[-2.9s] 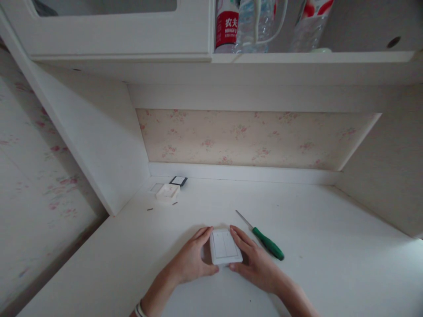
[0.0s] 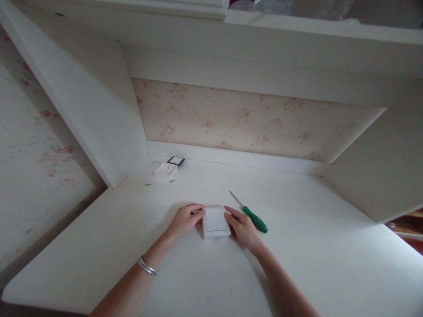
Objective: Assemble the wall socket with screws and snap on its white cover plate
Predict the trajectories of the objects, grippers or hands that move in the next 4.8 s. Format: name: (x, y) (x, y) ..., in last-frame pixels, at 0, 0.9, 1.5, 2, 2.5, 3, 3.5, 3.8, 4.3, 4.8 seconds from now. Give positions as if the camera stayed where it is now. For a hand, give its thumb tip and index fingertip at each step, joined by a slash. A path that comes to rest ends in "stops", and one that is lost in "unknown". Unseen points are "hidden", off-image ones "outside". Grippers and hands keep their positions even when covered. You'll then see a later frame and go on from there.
white square wall switch unit: (216, 223) (216, 223) (216, 223) (216, 224) (214, 223) (216, 226) (293, 192) (310, 198) (315, 201) (315, 201)
left hand: (205, 211)/(206, 208) (206, 211)/(206, 208) (206, 211)/(206, 210) (206, 210)/(206, 211) (201, 209)/(204, 211) (203, 213)/(204, 210) (205, 215)/(206, 211) (205, 216)/(207, 213) (197, 206)/(199, 204) (156, 179)/(161, 173)
right hand: (226, 213)/(223, 209) (226, 213)/(222, 209) (224, 214)/(222, 210) (224, 215)/(222, 210) (217, 232)/(224, 208) (211, 239)/(219, 210) (286, 197)/(300, 186) (302, 201)/(314, 191) (292, 208)/(298, 196) (257, 218)/(258, 210)

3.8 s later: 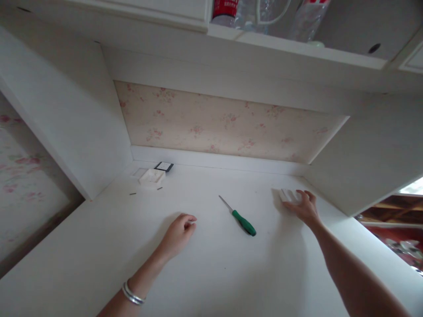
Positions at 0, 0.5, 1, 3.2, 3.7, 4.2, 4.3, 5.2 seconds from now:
white open socket mounting box: (152, 179) (152, 179) (153, 178) (200, 221) (203, 223) (197, 218) (193, 216) (189, 212)
left hand: (195, 224)/(196, 220) (186, 214)/(188, 212) (142, 188)/(147, 181) (193, 235)/(193, 226) (192, 231)/(196, 227) (189, 228)/(192, 225) (189, 229)/(192, 227) (183, 229)/(190, 222)
right hand: (286, 202)/(296, 192) (277, 209)/(282, 197) (246, 222)/(246, 214) unknown

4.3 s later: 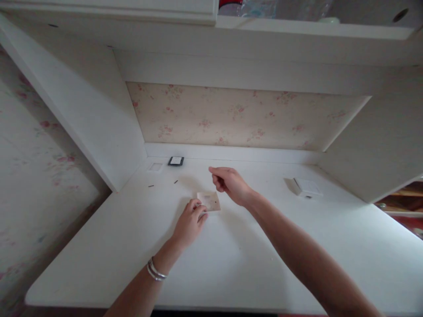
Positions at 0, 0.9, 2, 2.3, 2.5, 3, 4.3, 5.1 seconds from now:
white open socket mounting box: (208, 203) (203, 196) (214, 209) (214, 208) (214, 209) stops
socket module with dark frame: (176, 160) hidden (222, 195) (220, 197) (217, 201) (215, 205) stops
left hand: (205, 214)/(208, 212) (200, 214)/(206, 208) (208, 225)/(200, 195) (209, 221)/(199, 193) (209, 219)/(203, 192) (208, 220)/(203, 194) stops

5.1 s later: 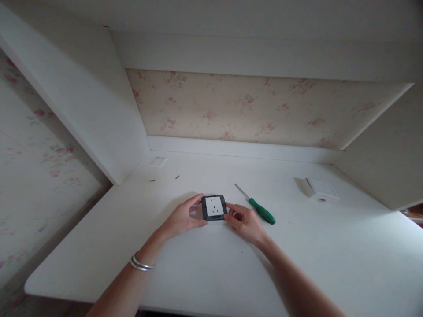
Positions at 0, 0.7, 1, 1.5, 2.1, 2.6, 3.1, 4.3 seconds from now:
white open socket mounting box: (214, 213) (214, 214) (214, 214) (214, 214) (215, 215) (214, 215) (215, 216) (219, 221)
socket module with dark frame: (214, 207) (214, 207) (214, 208) (214, 208) (215, 209) (214, 209) (215, 209) (219, 215)
left hand: (206, 224)/(205, 195) (206, 223)/(204, 194) (207, 224)/(205, 194) (207, 224)/(205, 195) (208, 224)/(208, 198) (208, 224)/(209, 198) (208, 226)/(206, 197) (210, 233)/(211, 199)
right hand: (226, 216)/(222, 205) (225, 215)/(223, 201) (225, 216)/(222, 202) (225, 216)/(222, 202) (224, 223)/(224, 198) (225, 221)/(221, 200) (225, 224)/(222, 200) (230, 236)/(226, 203)

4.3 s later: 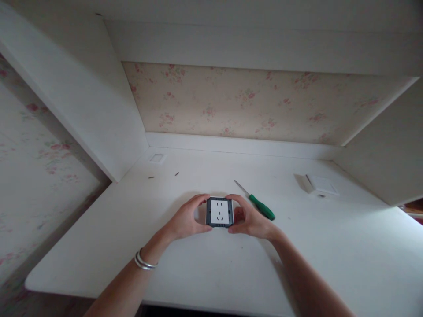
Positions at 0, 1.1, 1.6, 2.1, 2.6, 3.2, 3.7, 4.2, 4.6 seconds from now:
green-handled screwdriver: (256, 202) (256, 202) (256, 202) (257, 200) (264, 200) (265, 198) (262, 198) stops
small dark metal screw: (151, 177) (151, 177) (151, 177) (151, 177) (149, 178) (177, 189) (211, 207) hidden hidden
left hand: (211, 229)/(212, 196) (212, 230)/(212, 198) (210, 233)/(211, 197) (185, 199)/(187, 195) (148, 181)/(147, 177) (175, 187)/(175, 187) (208, 207)/(212, 206) (209, 209)/(216, 210) (209, 209)/(217, 211)
right hand: (231, 233)/(227, 200) (232, 231)/(226, 199) (234, 235)/(228, 198) (260, 209)/(262, 197) (264, 208)/(264, 198) (269, 203)/(270, 200) stops

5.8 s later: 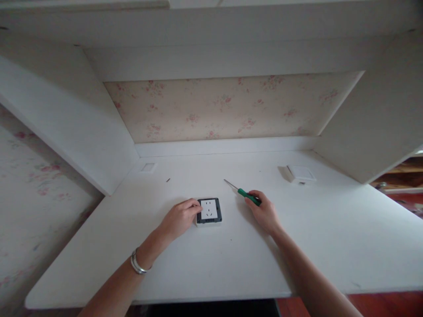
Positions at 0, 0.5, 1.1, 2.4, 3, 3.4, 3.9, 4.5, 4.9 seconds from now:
green-handled screwdriver: (243, 193) (244, 192) (218, 190) (210, 191) (207, 192) (208, 193) (204, 192) (194, 192) (184, 195)
left hand: (196, 210)/(204, 212) (196, 210)/(205, 209) (201, 228)/(198, 198) (199, 226)/(198, 200) stops
right hand: (247, 198)/(248, 193) (249, 196)/(251, 192) (226, 175)/(231, 174) (211, 176)/(217, 175) (207, 178)/(214, 177) (209, 177)/(215, 176) (203, 180)/(210, 179) (188, 189)/(189, 178) (178, 190)/(181, 184)

